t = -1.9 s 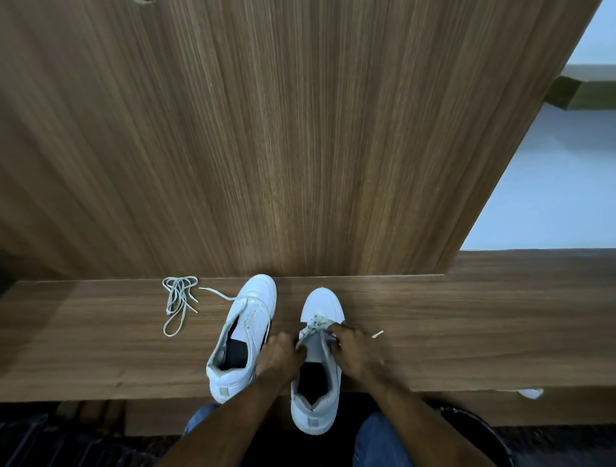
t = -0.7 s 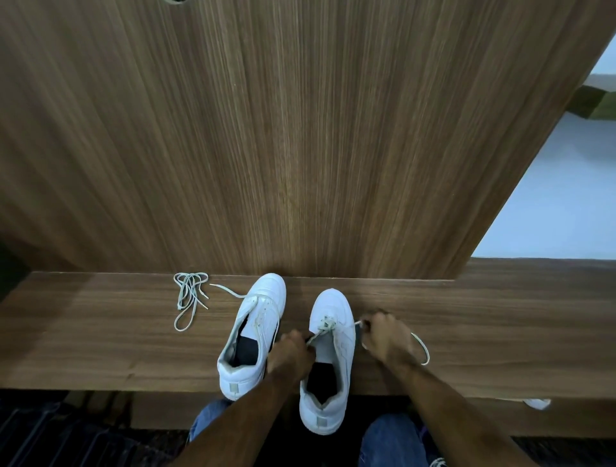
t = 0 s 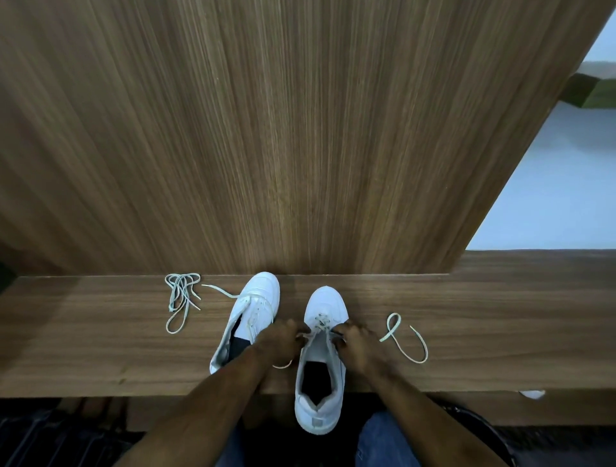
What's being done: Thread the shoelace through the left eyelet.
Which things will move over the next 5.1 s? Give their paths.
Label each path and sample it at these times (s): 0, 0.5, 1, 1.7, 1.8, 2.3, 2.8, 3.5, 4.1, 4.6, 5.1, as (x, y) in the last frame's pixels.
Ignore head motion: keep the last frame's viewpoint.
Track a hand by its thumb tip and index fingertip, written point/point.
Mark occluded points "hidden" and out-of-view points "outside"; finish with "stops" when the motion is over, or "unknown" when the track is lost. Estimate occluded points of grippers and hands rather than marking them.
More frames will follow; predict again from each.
white shoelace: (325, 332) (331, 332) (363, 307) (329, 329) (328, 330) (328, 333) (326, 330) (323, 333) (321, 334) (320, 334) (311, 336)
left hand: (305, 337)/(308, 331) (294, 325)/(289, 317) (345, 316)/(350, 316) (281, 322)/(282, 329) (293, 326)/(293, 333) (306, 330)/(305, 336) (323, 345)/(319, 339) (304, 340)/(309, 347) (308, 337)/(311, 343) (305, 331)/(310, 341) (287, 321)/(300, 324)
right hand: (339, 339)/(331, 334) (357, 341)/(352, 334) (356, 287)/(351, 275) (387, 324)/(379, 315) (363, 332)/(358, 321) (365, 334)/(356, 333) (334, 327)/(328, 325) (325, 336)/(325, 337) (324, 341)/(320, 341) (322, 339)/(318, 339) (322, 352)/(329, 341)

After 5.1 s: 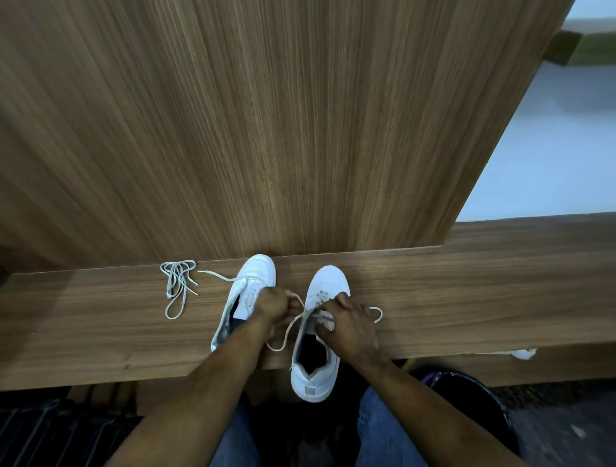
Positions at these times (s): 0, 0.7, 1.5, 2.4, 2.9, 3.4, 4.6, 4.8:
white shoelace: (308, 311) (310, 309) (302, 309) (309, 301) (319, 301) (319, 301) (328, 301) (330, 300)
left hand: (284, 299)/(296, 300) (303, 316)/(304, 314) (256, 251)/(256, 249) (308, 246)/(311, 244) (264, 260)/(263, 267) (289, 267)/(285, 273) (324, 310)/(324, 310) (327, 315)/(326, 314)
right hand: (319, 325)/(325, 315) (321, 325)/(329, 334) (325, 326)/(328, 333) (314, 280)/(314, 272) (372, 277)/(367, 274) (341, 272)/(338, 279) (335, 327)/(328, 329) (337, 327)/(329, 325)

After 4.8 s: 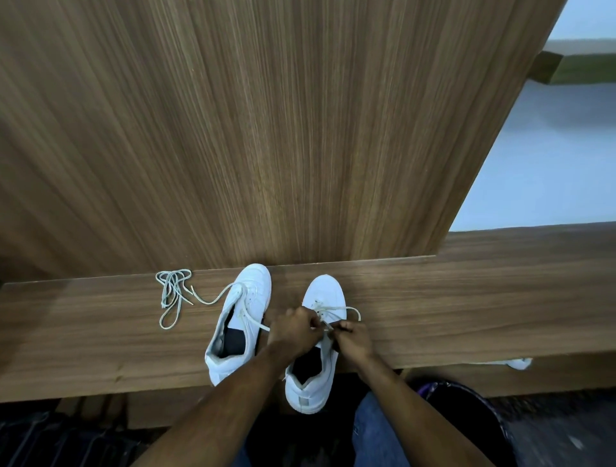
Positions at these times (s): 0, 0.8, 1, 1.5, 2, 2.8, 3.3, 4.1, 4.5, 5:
white shoelace: (325, 310) (326, 310) (326, 310) (327, 308) (336, 309) (339, 305) (318, 318) (319, 317) (317, 319) (339, 303)
left hand: (322, 324)/(321, 324) (318, 320)/(313, 319) (321, 319)/(318, 315) (323, 317)/(320, 317) (309, 325)/(302, 324) (305, 321)/(301, 330) (304, 321)/(302, 328) (304, 329)/(295, 337) (288, 317)/(283, 312) (343, 307)/(345, 292)
right hand: (332, 337)/(324, 335) (332, 338)/(321, 331) (330, 336)/(322, 331) (333, 330)/(324, 334) (393, 273)/(388, 275) (393, 258)/(385, 257) (333, 321)/(329, 324) (333, 328)/(332, 333) (349, 327)/(346, 328) (342, 277)/(338, 269)

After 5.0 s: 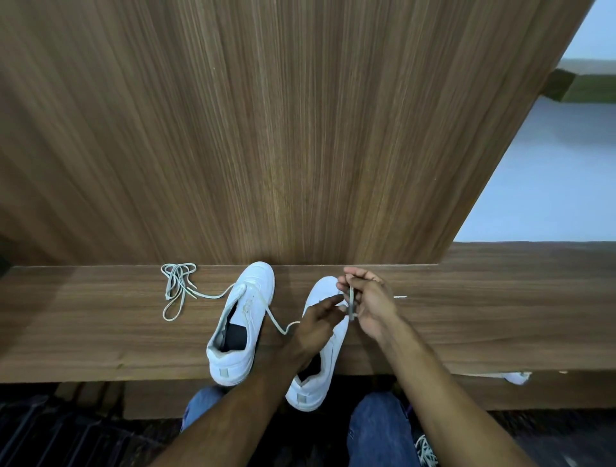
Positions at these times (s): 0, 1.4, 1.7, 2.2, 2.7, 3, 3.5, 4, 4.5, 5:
white sneaker: (322, 349) (322, 349) (322, 349) (313, 344) stops
white shoelace: (342, 305) (318, 311) (322, 316) (321, 314) (319, 317) (316, 316) (319, 307) (301, 321) (314, 322) (300, 319)
left hand: (346, 309)/(348, 294) (314, 308)/(308, 319) (294, 319)/(287, 332) (311, 319)/(307, 331) (303, 323)/(300, 337) (299, 327)/(294, 340) (298, 327)/(297, 336) (258, 272)/(266, 268) (304, 322)/(298, 334) (246, 246)/(249, 244)
right hand: (346, 279)/(343, 271) (322, 311)/(321, 312) (363, 320)/(359, 308) (320, 319)/(310, 313) (321, 324)/(320, 326) (315, 322)/(313, 323) (308, 324)/(307, 328) (318, 331)/(327, 317) (316, 337)/(332, 345) (315, 347)/(328, 356)

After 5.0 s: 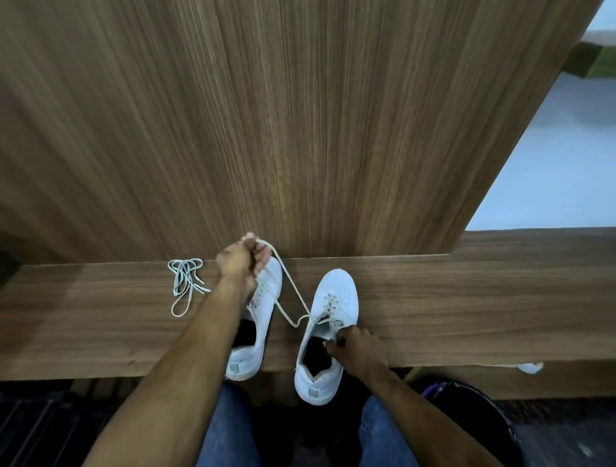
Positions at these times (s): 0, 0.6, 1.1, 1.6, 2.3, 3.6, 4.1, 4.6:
white shoelace: (309, 313) (325, 315) (321, 314) (315, 317) (326, 309) (326, 309) (324, 305) (327, 303)
left hand: (252, 240)/(256, 238) (310, 322)/(312, 325) (303, 320)/(298, 313) (309, 278)/(309, 291) (261, 266)/(254, 282) (324, 324)/(325, 325) (330, 324)/(326, 326) (329, 321)/(326, 316)
right hand: (325, 341)/(339, 350) (328, 342)/(346, 353) (327, 342)/(338, 351) (320, 319)/(331, 316) (379, 296)/(383, 299) (334, 329)/(332, 336) (336, 331)/(332, 337) (337, 334)/(328, 332)

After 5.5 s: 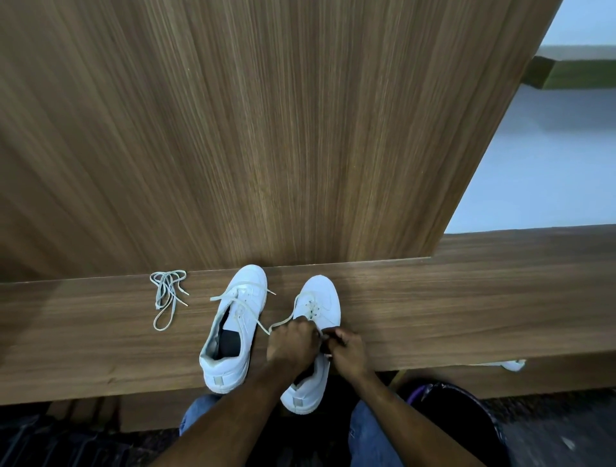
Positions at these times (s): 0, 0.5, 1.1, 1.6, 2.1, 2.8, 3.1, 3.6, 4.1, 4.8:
white shoelace: (310, 311) (315, 321) (311, 324) (341, 308) (311, 321) (311, 312) (315, 291) (315, 291) (318, 297) (316, 273)
left hand: (319, 327)/(311, 330) (296, 336)/(292, 322) (295, 336)/(299, 328) (303, 335)/(297, 330) (284, 327)/(276, 323) (295, 266)/(296, 276) (329, 267)/(332, 289) (346, 236)/(332, 262) (356, 240)/(344, 266) (330, 220)/(321, 247)
right hand: (324, 341)/(314, 337) (365, 302)/(356, 299) (320, 338)/(320, 338) (371, 278)/(370, 260) (337, 336)/(332, 330) (337, 271)/(333, 274) (322, 241)/(313, 244) (313, 291)/(309, 323) (323, 269)/(315, 308) (354, 228)/(346, 225)

